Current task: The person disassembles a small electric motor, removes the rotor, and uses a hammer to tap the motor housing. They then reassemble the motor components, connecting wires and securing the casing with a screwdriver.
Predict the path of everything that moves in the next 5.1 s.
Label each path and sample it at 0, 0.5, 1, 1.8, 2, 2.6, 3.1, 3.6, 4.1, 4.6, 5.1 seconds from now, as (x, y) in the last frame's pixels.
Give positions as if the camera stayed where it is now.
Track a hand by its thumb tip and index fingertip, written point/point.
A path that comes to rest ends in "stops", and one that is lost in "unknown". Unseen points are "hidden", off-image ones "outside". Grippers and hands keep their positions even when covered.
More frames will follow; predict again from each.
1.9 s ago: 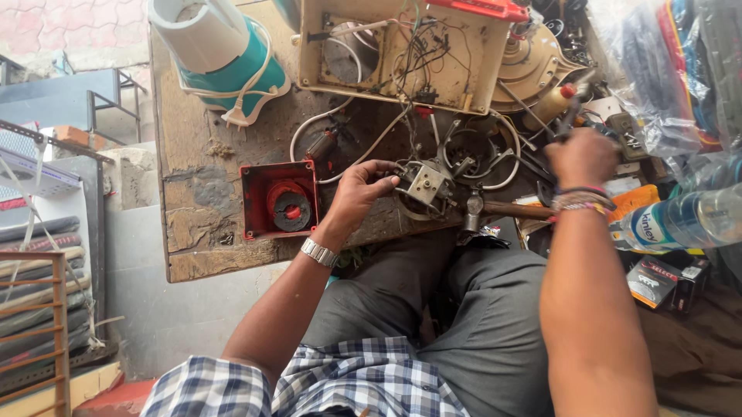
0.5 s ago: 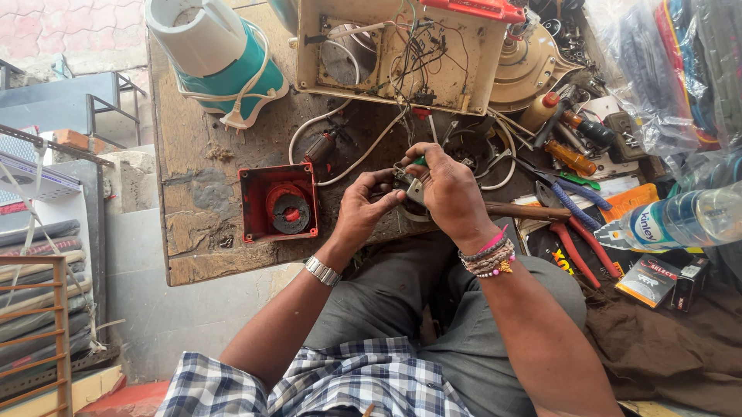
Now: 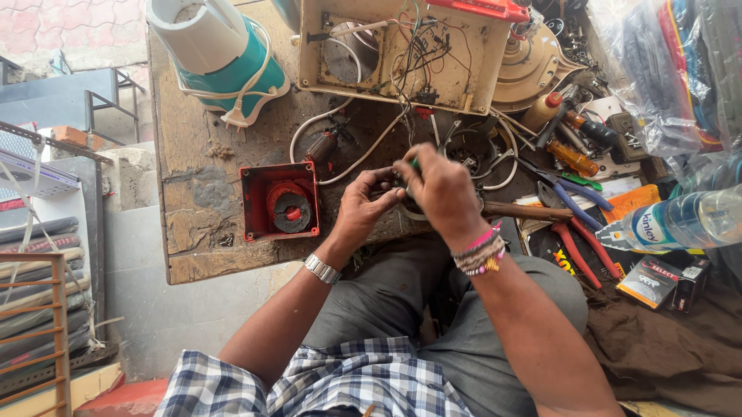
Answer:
small metal electric motor: (417, 192) (424, 190) (426, 187) (435, 186) (435, 189) (437, 190) (437, 188) (437, 190) (429, 189) stops
green-handled screwdriver: (413, 166) (434, 157) (490, 186) (482, 186) (467, 183) (487, 184) (462, 201) (505, 180) (463, 204) (471, 205) (473, 205)
left hand: (402, 194)/(396, 171) (394, 179)/(397, 167) (384, 172)/(381, 158) (445, 221)/(433, 172) (444, 222)/(435, 173) (441, 218)/(431, 172) (441, 221)/(433, 172) (441, 218)/(431, 169) (395, 176)/(397, 166) (389, 167)/(395, 165) (393, 167)/(398, 164)
right hand: (396, 163)/(409, 157) (426, 156)/(427, 143) (473, 184)/(488, 172) (463, 185)/(477, 174) (452, 190)/(460, 171) (466, 181)/(481, 176) (442, 203)/(459, 194) (493, 182)/(491, 169) (450, 210)/(466, 203) (465, 222)/(473, 208) (463, 223)/(477, 200)

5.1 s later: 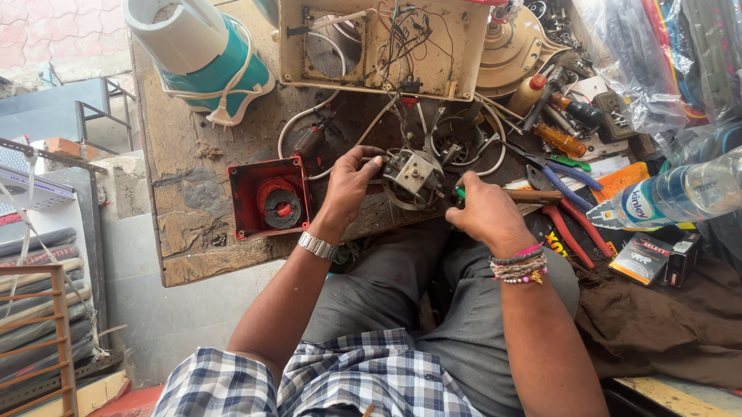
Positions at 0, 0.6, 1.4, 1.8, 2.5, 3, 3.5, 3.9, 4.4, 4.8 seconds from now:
green-handled screwdriver: (459, 192) (450, 196) (445, 200) (554, 156) hidden hidden (554, 152) stops
bunch of thin electrical wires: (395, 93) (395, 93) (395, 93) (395, 93) (395, 93) (395, 93) (415, 94) (410, 107) (418, 114) (403, 93)
left hand: (379, 159)/(385, 156) (380, 174)/(374, 154) (402, 186)/(368, 153) (366, 183)/(353, 169) (306, 90)/(372, 104) (427, 124)/(420, 115) (413, 94)/(395, 101) (395, 134)/(394, 121) (412, 139)/(413, 129) (363, 130)/(361, 110)
right hand: (451, 211)/(465, 187) (446, 208)/(453, 194) (441, 213)/(448, 198) (533, 156)/(549, 151) (488, 131)/(538, 70) (482, 115)/(487, 100) (474, 124)/(479, 110) (428, 127)/(434, 118) (426, 138)/(428, 120) (520, 155)/(517, 120)

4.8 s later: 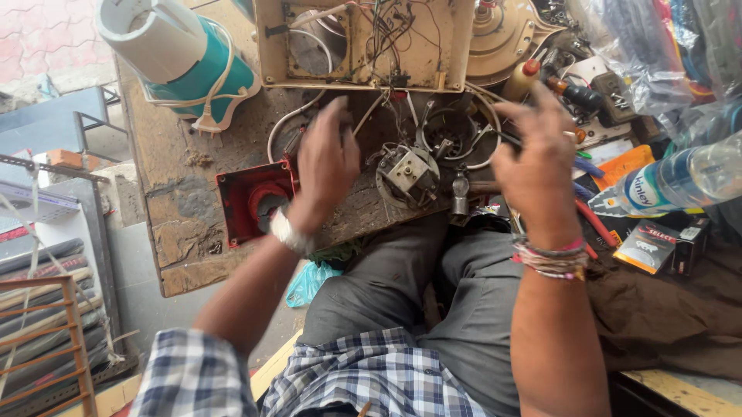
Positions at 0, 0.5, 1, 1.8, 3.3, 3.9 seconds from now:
small metal electric motor: (407, 174) (394, 157) (355, 163) (354, 162) (399, 167) (399, 167)
left hand: (346, 131)/(342, 111) (431, 231)/(422, 185) (394, 213)/(384, 169) (356, 189)/(344, 167) (402, 214)/(385, 224) (371, 194)/(379, 211)
right hand: (508, 148)/(502, 111) (491, 136)/(488, 114) (436, 170)/(434, 155) (379, 192)/(388, 182) (426, 250)/(426, 239) (424, 255)/(422, 241)

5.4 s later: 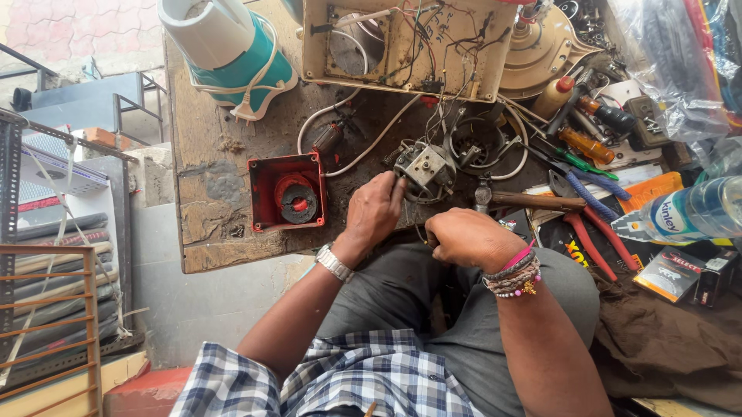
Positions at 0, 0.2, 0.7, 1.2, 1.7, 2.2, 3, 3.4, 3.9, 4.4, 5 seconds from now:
bunch of thin electrical wires: (442, 107) (442, 107) (442, 107) (442, 107) (442, 107) (442, 107) (432, 102) (435, 102) (429, 85) (439, 101) (451, 91)
left hand: (403, 181)/(393, 189) (390, 186)/(383, 198) (401, 183)/(394, 176) (401, 183)/(393, 180) (365, 158)/(360, 174) (400, 130)/(388, 136) (429, 143)/(414, 128) (423, 137)/(415, 124) (408, 74)/(400, 90) (427, 123)/(431, 116) (447, 98)/(440, 98)
right hand: (440, 256)/(439, 245) (440, 255)/(440, 244) (440, 256)/(439, 244) (440, 254)/(439, 244) (442, 254)/(441, 243) (442, 253)/(441, 242) (437, 189)/(456, 182) (427, 185)/(448, 171) (453, 137)/(465, 135) (415, 195)/(439, 146) (424, 195)/(433, 150)

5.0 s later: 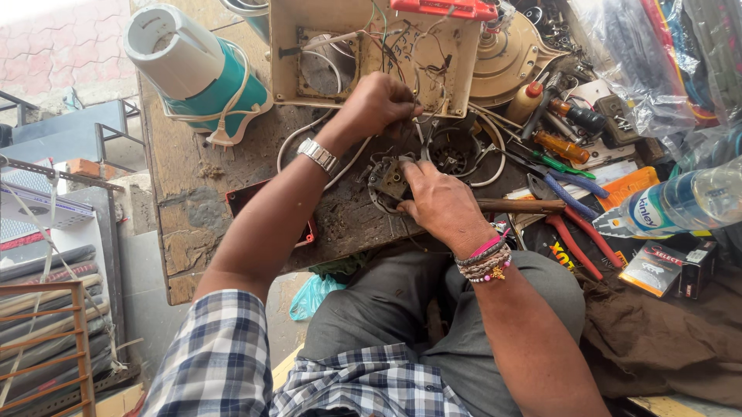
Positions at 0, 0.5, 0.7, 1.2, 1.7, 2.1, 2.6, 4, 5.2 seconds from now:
bunch of thin electrical wires: (415, 109) (400, 102) (394, 86) (401, 86) (421, 103) (411, 100) (408, 92) (411, 98) (434, 111)
left hand: (417, 113)/(411, 113) (393, 104)/(372, 107) (373, 55)/(367, 64) (400, 53)/(395, 65) (432, 82)/(416, 91) (393, 91)/(372, 96) (392, 30)/(393, 56) (411, 32)/(378, 57) (420, 127)/(412, 123)
right hand: (402, 209)/(407, 164) (401, 209)/(405, 163) (402, 209)/(406, 162) (403, 208)/(408, 163) (411, 110)/(424, 102) (418, 110)/(425, 108) (410, 118)/(417, 108) (413, 124)/(420, 116) (458, 115)/(461, 124)

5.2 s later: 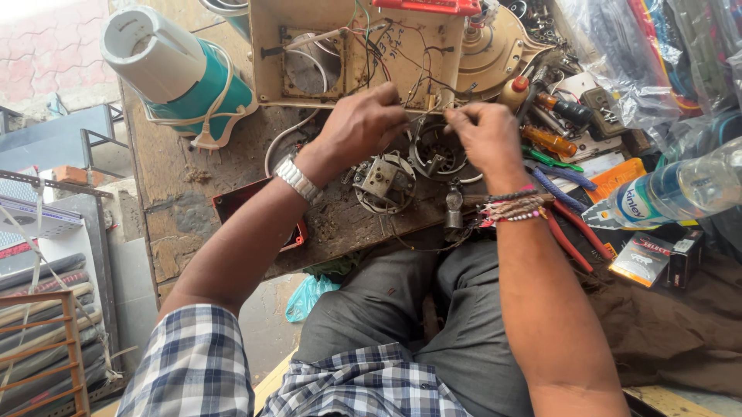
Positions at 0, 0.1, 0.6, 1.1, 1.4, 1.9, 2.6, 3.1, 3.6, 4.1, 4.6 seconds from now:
bunch of thin electrical wires: (423, 110) (422, 110) (432, 104) (409, 106) (408, 107) (399, 103) (402, 108) (400, 102) (400, 105) (406, 109) (400, 105)
left hand: (409, 127)/(402, 123) (409, 135)/(403, 132) (432, 97)/(437, 109) (363, 75)/(355, 100) (400, 75)/(395, 105) (348, 69)/(326, 88) (400, 98)/(406, 107) (371, 58)/(357, 95) (393, 88)/(384, 106) (404, 95)/(382, 112) (379, 79)/(386, 104)
right hand: (448, 113)/(451, 122) (436, 114)/(442, 126) (425, 120)/(425, 116) (416, 131)/(422, 121) (410, 137)/(415, 125) (410, 137)/(415, 127) (408, 138)/(412, 126) (416, 122)/(415, 123) (406, 135)/(413, 125) (405, 123)/(409, 116) (402, 133)/(406, 122)

